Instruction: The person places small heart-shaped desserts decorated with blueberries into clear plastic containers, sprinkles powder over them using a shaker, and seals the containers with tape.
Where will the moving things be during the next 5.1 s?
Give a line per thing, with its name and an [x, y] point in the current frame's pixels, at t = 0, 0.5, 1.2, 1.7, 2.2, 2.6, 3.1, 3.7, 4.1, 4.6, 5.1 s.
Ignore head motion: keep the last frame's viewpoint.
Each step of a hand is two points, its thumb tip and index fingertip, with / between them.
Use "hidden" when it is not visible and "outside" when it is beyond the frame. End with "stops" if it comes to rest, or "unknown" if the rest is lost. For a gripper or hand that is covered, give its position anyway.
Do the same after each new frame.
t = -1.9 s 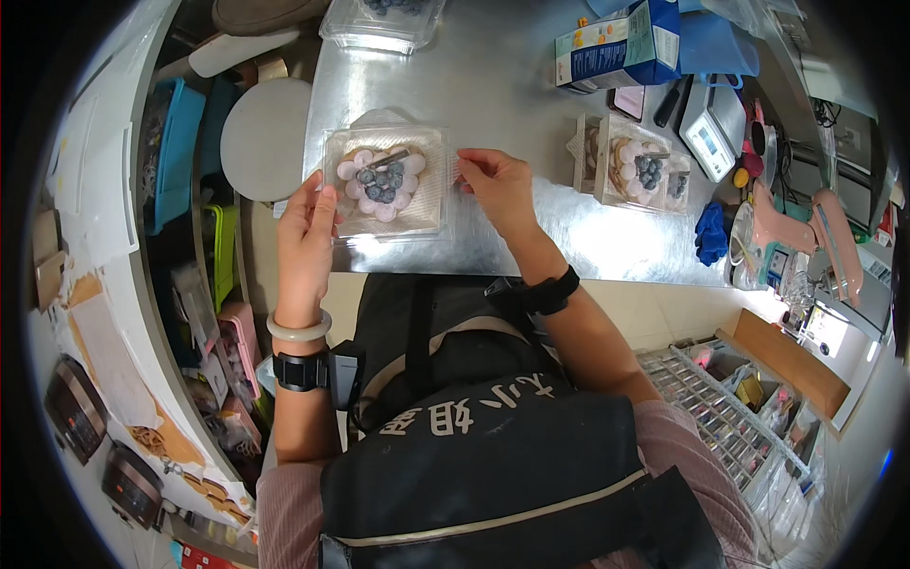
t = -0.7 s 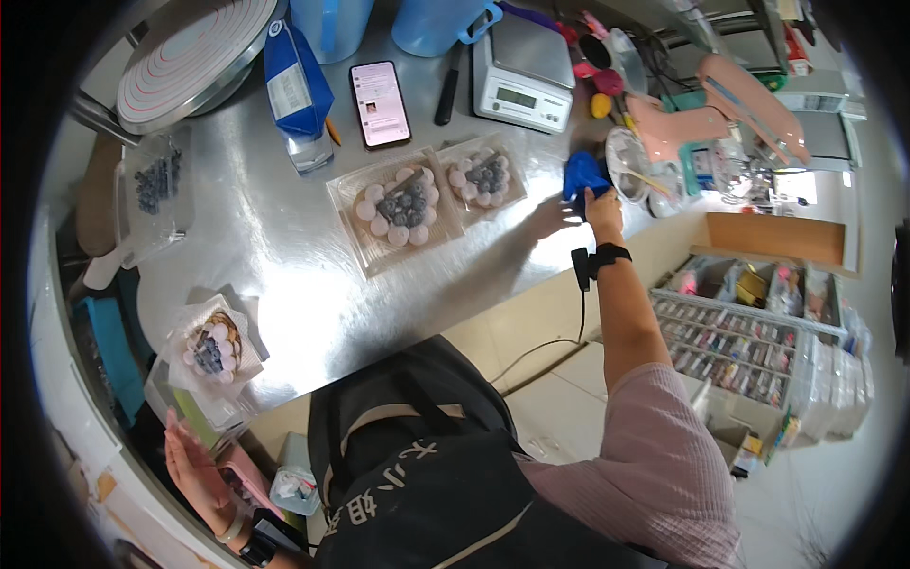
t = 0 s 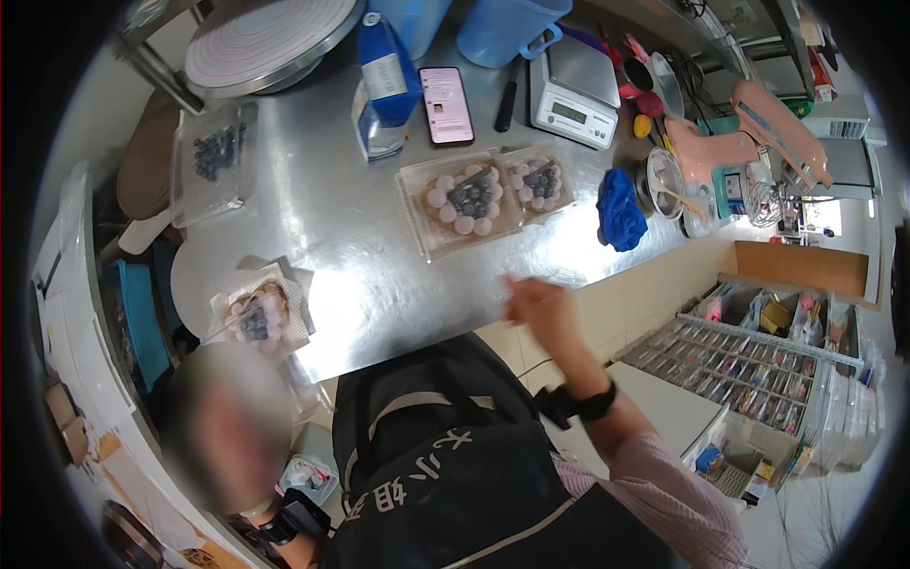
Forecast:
clear plastic box with heart-shaped blueberry dessert: [260, 316] [260, 316] [263, 315] [269, 311] [273, 308] stops
left hand: [222, 401]/[233, 402] [230, 388]/[212, 367] [232, 360]/[216, 335] [228, 334]/[221, 320] [244, 375]/[246, 370] [282, 356]/[295, 367] [291, 369]/[294, 371] [229, 299]/[219, 282] [229, 300]/[223, 281] [230, 298]/[225, 279] [225, 322]/[227, 305]
right hand: [511, 286]/[509, 298] [286, 333]/[299, 297] [286, 302]/[306, 279] [293, 299]/[312, 279] [292, 300]/[313, 277] [293, 299]/[314, 277] [293, 300]/[313, 276] [296, 303]/[317, 277] [292, 255]/[299, 250] [292, 252]/[295, 254] [326, 327]/[330, 320]

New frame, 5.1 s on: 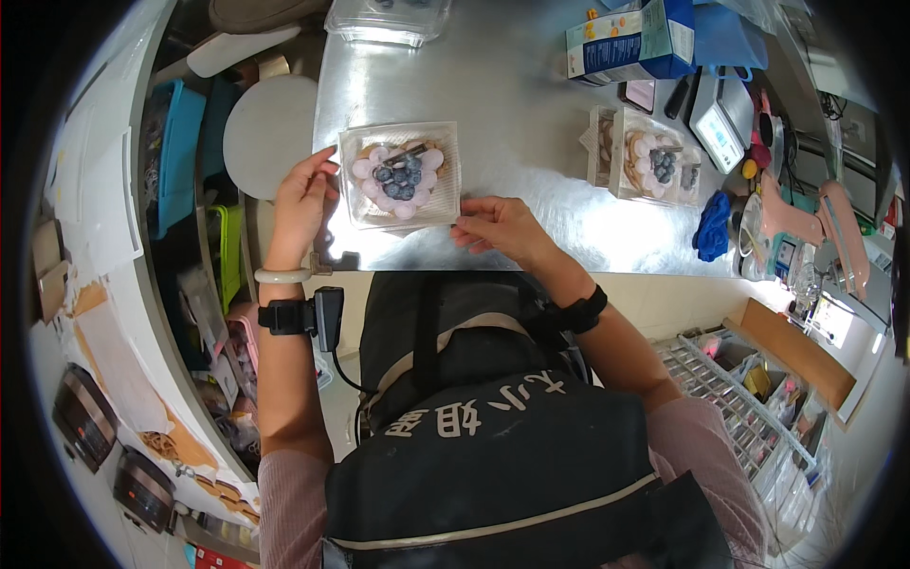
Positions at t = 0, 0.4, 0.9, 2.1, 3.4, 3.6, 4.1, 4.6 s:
clear plastic box with heart-shaped blueberry dessert: [400, 175] [399, 173] [403, 171] [443, 173] [633, 329] [656, 380] [664, 373] [664, 416]
left hand: [323, 172]/[330, 153] [340, 174]/[346, 193] [346, 185]/[349, 196] [382, 186]/[394, 183] [617, 330]/[616, 289] [624, 401]/[646, 375] [674, 377]/[663, 364] [671, 407]/[669, 396]
right hand: [463, 215]/[458, 209] [457, 214]/[455, 208] [445, 183]/[463, 168] [488, 182]/[491, 174] [645, 365]/[663, 318] [656, 399]/[668, 362] [631, 458]/[622, 449] [673, 423]/[671, 434]

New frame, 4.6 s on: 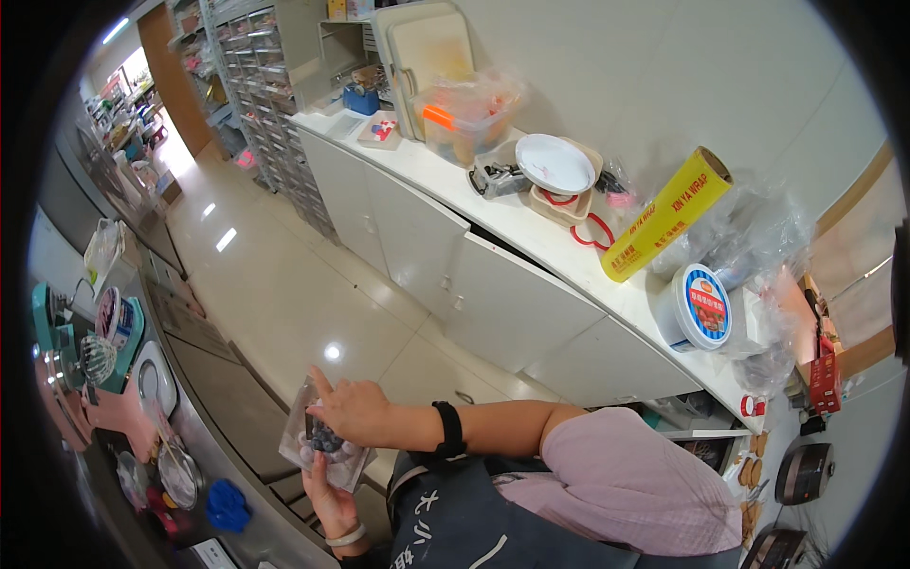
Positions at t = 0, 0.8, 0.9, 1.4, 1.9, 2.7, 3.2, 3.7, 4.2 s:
clear plastic box with heart-shaped blueberry dessert: [326, 434] [248, 458] [238, 450] [220, 396] [205, 349] [314, 559] outside outside outside
blue tape dispenser: [361, 98] [361, 98] [361, 98] [365, 106] [371, 96] [228, 449] [240, 533] [237, 540] [237, 540]
left hand: [316, 456]/[312, 439] [243, 483]/[247, 471] [235, 475]/[240, 465] [209, 409]/[219, 408] [198, 362]/[203, 367] outside outside outside outside
right hand: [313, 415]/[315, 365] [318, 176]/[321, 179] [332, 139]/[337, 134] [366, 103]/[375, 84] [364, 97]/[377, 84] [233, 443]/[209, 423] [249, 536]/[223, 517] [249, 526]/[242, 517] [235, 504]/[233, 499]

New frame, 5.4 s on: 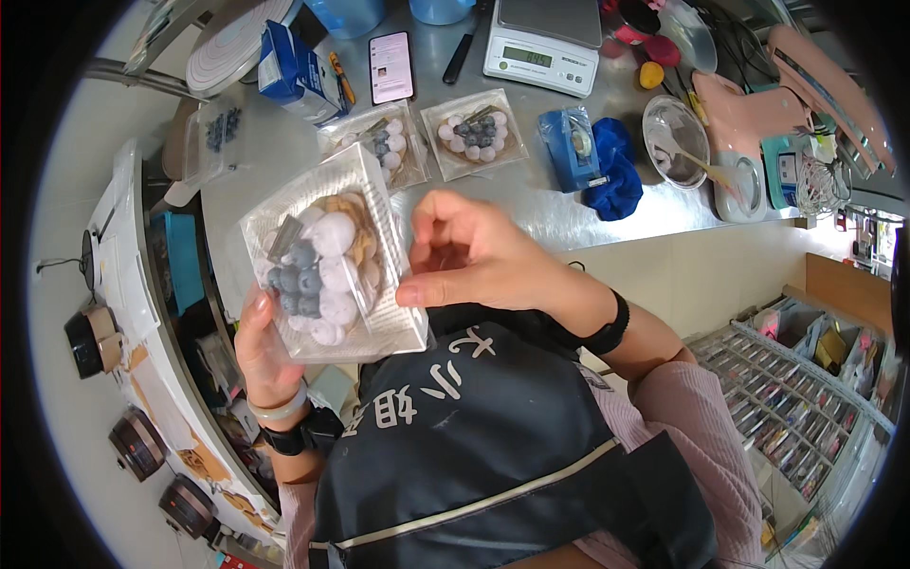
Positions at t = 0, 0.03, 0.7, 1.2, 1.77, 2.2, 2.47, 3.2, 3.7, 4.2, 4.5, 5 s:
clear plastic box with heart-shaped blueberry dessert: [333, 259] [335, 261] [328, 239] [324, 249] [394, 284] [409, 299] [409, 311] [406, 330] [397, 327] [405, 332] [411, 334] [407, 327]
strip of clear tape: [402, 270] [404, 271] [394, 223] hidden hidden hidden hidden hidden hidden hidden hidden hidden
strip of clear tape: hidden hidden hidden hidden hidden [611, 192] [599, 241] [399, 276] [395, 294] [409, 302] [415, 308] [408, 300]
left hand: [262, 296]/[295, 249] [260, 296]/[294, 250] [245, 276]/[278, 244] [258, 268]/[283, 233] [362, 282]/[388, 219] [386, 288]/[390, 241] [393, 309]/[394, 262] [403, 361]/[398, 305] [393, 360]/[387, 307] stops
right hand: [415, 296]/[425, 246] [411, 298]/[416, 249] [399, 181]/[372, 201] [504, 158]/[493, 157] [609, 175]/[608, 174] [612, 193]/[611, 187] [596, 222]/[596, 217] [414, 267]/[396, 269] [406, 289]/[392, 284] [413, 302]/[412, 289] [412, 288]/[429, 309] [409, 274]/[431, 301]

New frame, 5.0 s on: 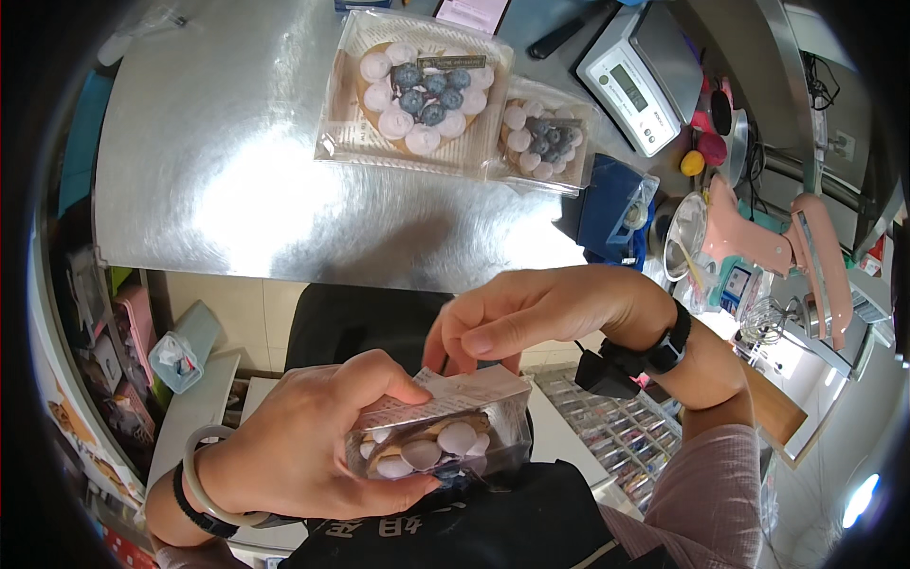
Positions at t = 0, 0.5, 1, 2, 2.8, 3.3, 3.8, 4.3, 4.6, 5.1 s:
clear plastic box with heart-shaped blueberry dessert: [441, 431] [438, 434] [420, 427] [434, 428] [429, 386] [449, 324] [235, 388] [221, 444] [225, 409] [404, 425]
strip of clear tape: [431, 376] [431, 371] [431, 348] [412, 343] hidden hidden hidden hidden hidden hidden
left hand: [427, 485]/[413, 400] [416, 492]/[408, 346] [409, 470]/[372, 334] [417, 465]/[393, 326] [374, 404]/[345, 260] [397, 321]/[371, 200] [219, 398]/[193, 356] [208, 466]/[196, 437] [190, 435]/[174, 379] [374, 447]/[350, 278]
right hand: [460, 349]/[455, 375] [479, 399]/[451, 385] [477, 377]/[469, 365] [419, 339]/[440, 309] [588, 291]/[576, 294] [526, 280]/[523, 282] [290, 230]/[295, 225] [154, 329]/[154, 326] [323, 210]/[319, 197] [618, 233]/[611, 232]

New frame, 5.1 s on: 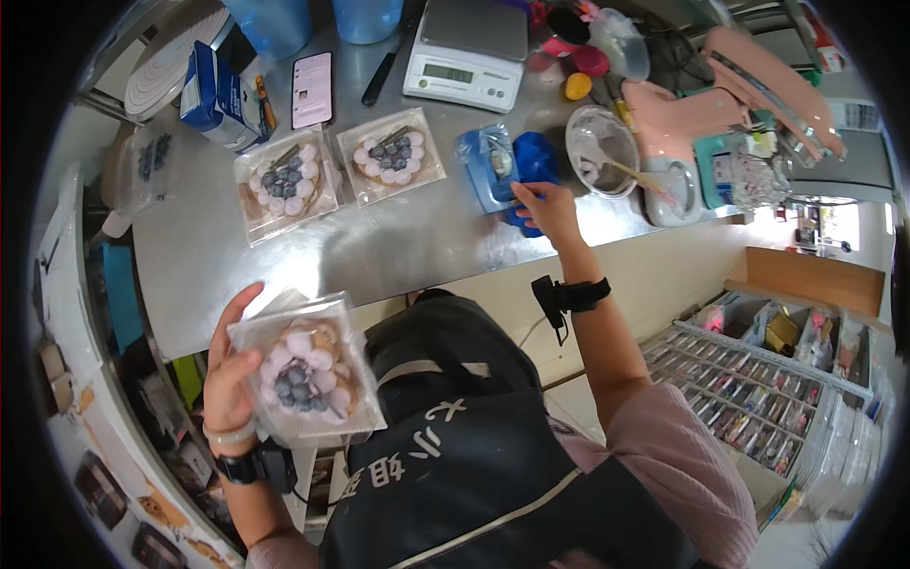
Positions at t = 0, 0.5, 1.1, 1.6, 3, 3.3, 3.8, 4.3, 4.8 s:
clear plastic box with heart-shaped blueberry dessert: [307, 370] [302, 337] [331, 356] [337, 359] [181, 300] [162, 306] [153, 305] [154, 306] [136, 311]
strip of clear tape: hidden [530, 210] [337, 243] [324, 294] [231, 338] [202, 348] [188, 349] [194, 345] [175, 315]
left hand: [259, 360]/[263, 292] [262, 312]/[279, 236] [326, 365]/[338, 267] [345, 367]/[352, 288] [136, 323]/[156, 287] [116, 336]/[134, 299] [107, 338]/[120, 302] [109, 338]/[121, 303] [101, 344]/[108, 311]
right hand: [523, 188]/[526, 192] [536, 211]/[535, 202] [383, 245]/[356, 233] [335, 313]/[329, 284] [228, 350]/[217, 272] [210, 366]/[196, 304] [194, 348]/[193, 342] [205, 345]/[211, 340] [192, 327]/[181, 319]

